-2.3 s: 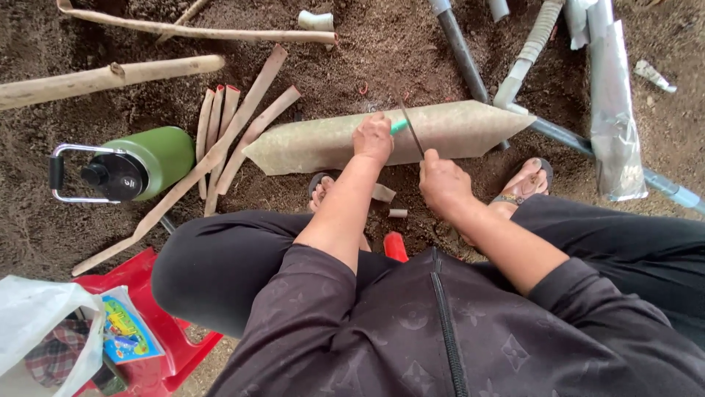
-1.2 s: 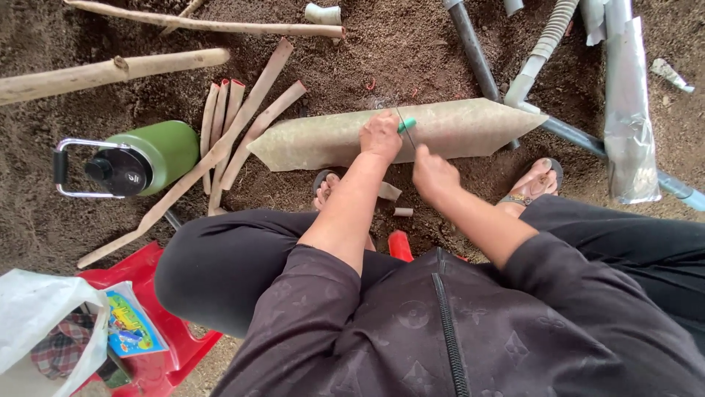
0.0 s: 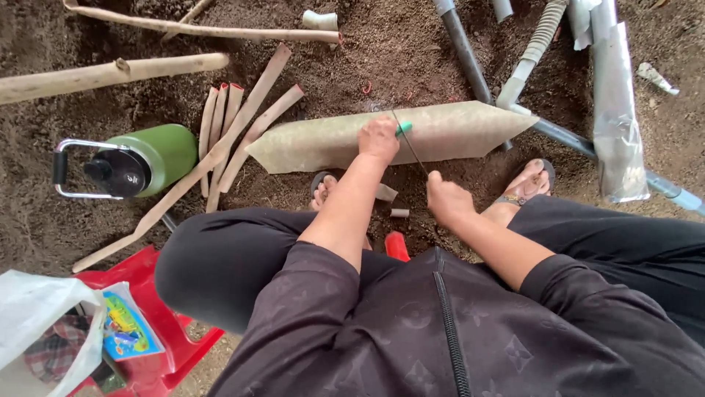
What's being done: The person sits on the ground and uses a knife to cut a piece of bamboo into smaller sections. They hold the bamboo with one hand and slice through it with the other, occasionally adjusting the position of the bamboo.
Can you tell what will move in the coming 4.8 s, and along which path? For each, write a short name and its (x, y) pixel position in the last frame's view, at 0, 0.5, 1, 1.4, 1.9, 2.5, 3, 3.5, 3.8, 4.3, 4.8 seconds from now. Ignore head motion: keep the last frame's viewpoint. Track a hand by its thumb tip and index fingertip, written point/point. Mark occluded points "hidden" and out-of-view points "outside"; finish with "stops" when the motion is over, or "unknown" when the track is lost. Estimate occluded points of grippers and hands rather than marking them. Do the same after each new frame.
right hand: (429, 186)/(434, 187) (418, 169)/(425, 169) (423, 177)/(424, 175) (424, 187)/(429, 187) (424, 179)/(432, 183) (424, 177)/(431, 182) (424, 179)/(429, 184) (417, 166)/(418, 168) (421, 174)/(420, 175) (420, 176)/(421, 177) (420, 172)/(420, 169)

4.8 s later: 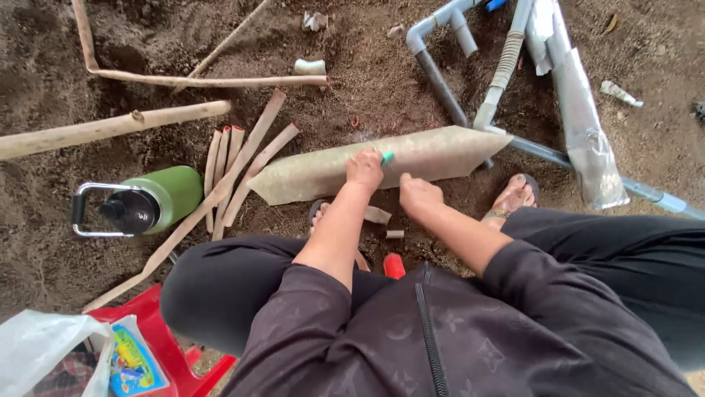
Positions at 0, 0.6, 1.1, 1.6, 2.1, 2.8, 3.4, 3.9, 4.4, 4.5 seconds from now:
short green pipe piece: (384, 158) (385, 155) (384, 150) (388, 155) (386, 154) (391, 154) (393, 160) (395, 158) (393, 172) (395, 171)
thin metal saw blade: (395, 164) (402, 169) (392, 162) (392, 164) (398, 168) (400, 166) (402, 164) (400, 166) (406, 188) (408, 185)
left hand: (374, 165)/(376, 164) (373, 159)/(375, 156) (374, 153)/(374, 153) (377, 156)/(377, 154) (376, 156)/(377, 155) (379, 160)/(378, 159) (387, 166)/(385, 163) (384, 164)/(387, 162) (382, 175)/(383, 175) (384, 175)/(385, 172)
right hand: (409, 191)/(409, 189) (415, 194)/(418, 190) (410, 187)/(412, 190) (410, 186)/(412, 190) (414, 189)/(417, 190) (420, 186)/(423, 181) (416, 192)/(426, 194) (419, 193)/(426, 196) (420, 213)/(425, 212) (423, 208)/(426, 207)

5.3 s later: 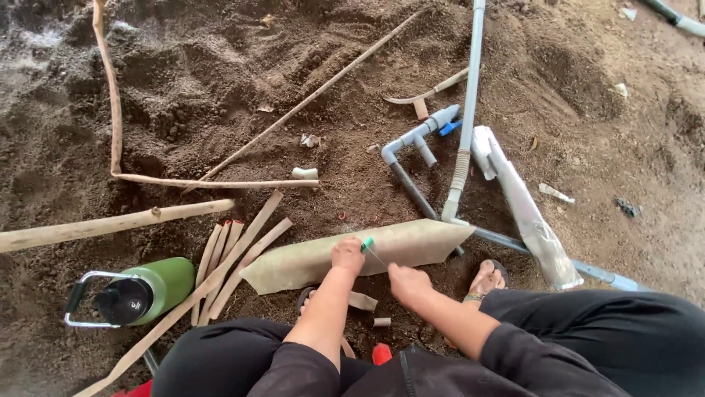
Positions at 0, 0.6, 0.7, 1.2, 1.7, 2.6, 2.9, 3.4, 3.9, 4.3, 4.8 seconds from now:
short green pipe piece: (366, 244) (366, 248) (363, 248) (360, 244) (358, 235) (356, 250) (358, 247) (362, 250) (362, 251) (347, 253) (347, 247)
thin metal saw blade: (376, 255) (375, 256) (367, 249) (370, 247) (368, 243) (367, 253) (367, 257) (366, 256) (358, 249) (355, 261) (352, 259)
left hand: (362, 255)/(358, 249) (360, 255)/(358, 250) (359, 252)/(356, 250) (355, 247)/(352, 244) (352, 243)/(348, 232) (348, 257)/(349, 250) (356, 254)/(353, 256) (359, 259)/(354, 261) (357, 262)/(353, 258) (336, 264)/(341, 263) (337, 258)/(338, 257)
right hand: (396, 278)/(398, 278) (386, 275)/(390, 276) (383, 270)/(389, 274) (380, 262)/(384, 265) (374, 261)/(374, 259) (381, 281)/(382, 281) (379, 279)/(381, 277) (377, 278)/(379, 275) (378, 275)/(377, 277) (374, 285)/(376, 284) (373, 276)/(374, 274)

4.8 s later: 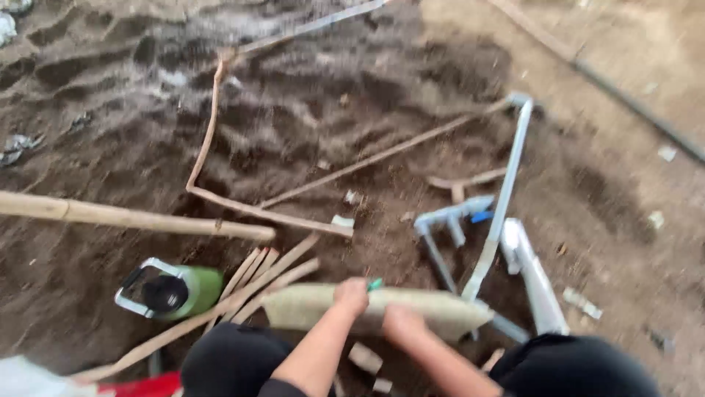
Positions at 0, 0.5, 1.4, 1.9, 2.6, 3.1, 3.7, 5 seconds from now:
short green pipe piece: (372, 285) (369, 276) (379, 285) (378, 286) (367, 270) (364, 267) (361, 284) (374, 292)
thin metal saw blade: (375, 295) (372, 293) (379, 284) (378, 284) (382, 283) (376, 288) (372, 297) (392, 298)
left hand: (360, 292)/(362, 293) (358, 280)/(358, 285) (369, 290)/(370, 291) (370, 299)/(370, 296) (366, 278)/(365, 276) (365, 276)/(358, 275) (357, 287)/(357, 289) (368, 295)/(364, 295)
right hand: (391, 318)/(392, 317) (385, 314)/(387, 314) (389, 302)/(391, 304) (385, 304)/(387, 305) (384, 295)/(390, 301) (379, 302)/(384, 307) (380, 317)/(383, 320) (403, 327)/(409, 330)

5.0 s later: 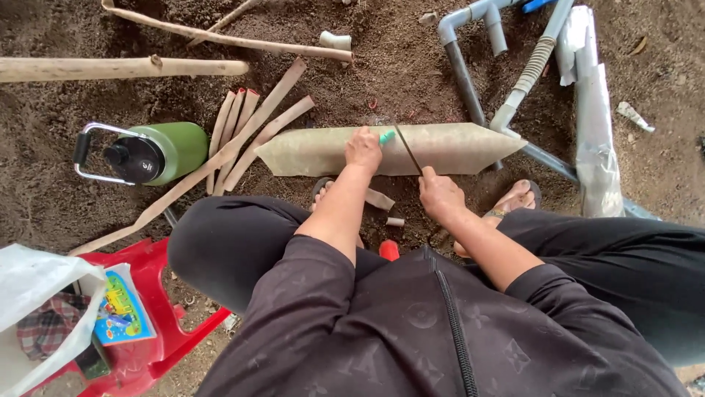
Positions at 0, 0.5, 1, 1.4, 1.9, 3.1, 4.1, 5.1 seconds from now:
thin metal saw blade: (408, 148) (400, 152) (396, 148) (393, 153) (394, 154) (397, 165) (397, 158) (394, 166)
left hand: (378, 141)/(374, 142) (352, 136)/(351, 141) (380, 141)/(377, 145) (376, 142)/(376, 145) (374, 148)/(379, 148) (377, 148)/(381, 147) (375, 146)/(378, 146) (372, 152)/(373, 149)
right hand: (420, 178)/(427, 180) (421, 185)/(425, 188) (415, 182)/(417, 182) (419, 188)/(418, 186) (418, 191)/(418, 187) (414, 196)/(413, 190) (415, 196)/(416, 196) (411, 192)/(411, 188)

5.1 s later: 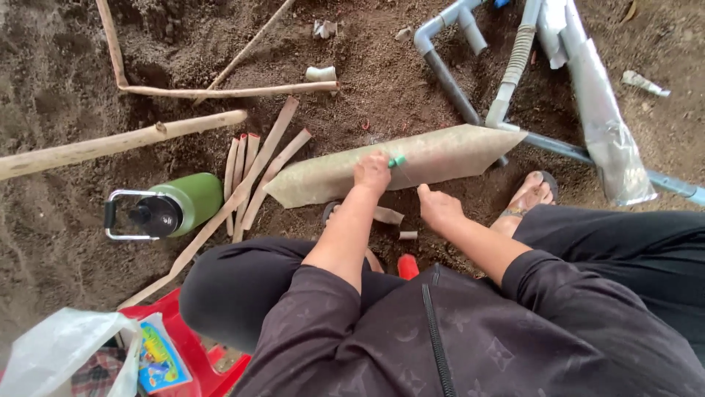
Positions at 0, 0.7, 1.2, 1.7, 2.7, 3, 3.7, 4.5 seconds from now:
short green pipe piece: (394, 162) (386, 154) (386, 151) (373, 143) (381, 186) (377, 183) (368, 160) (372, 159)
thin metal saw blade: (405, 175) (397, 162) (396, 162) (394, 151) (389, 124) (395, 133) (384, 167) (380, 168)
left hand: (384, 164)/(385, 161) (383, 163)/(378, 158) (375, 157)/(376, 154) (364, 152)/(365, 153) (380, 197)/(372, 188) (373, 194)/(368, 186) (355, 161)/(355, 157) (365, 159)/(361, 162)
right hand: (426, 198)/(426, 194) (420, 189)/(423, 191) (417, 189)/(419, 191) (403, 173)/(404, 174) (398, 155)/(402, 153) (403, 165)/(405, 163) (398, 195)/(402, 190) (396, 196)/(403, 195)

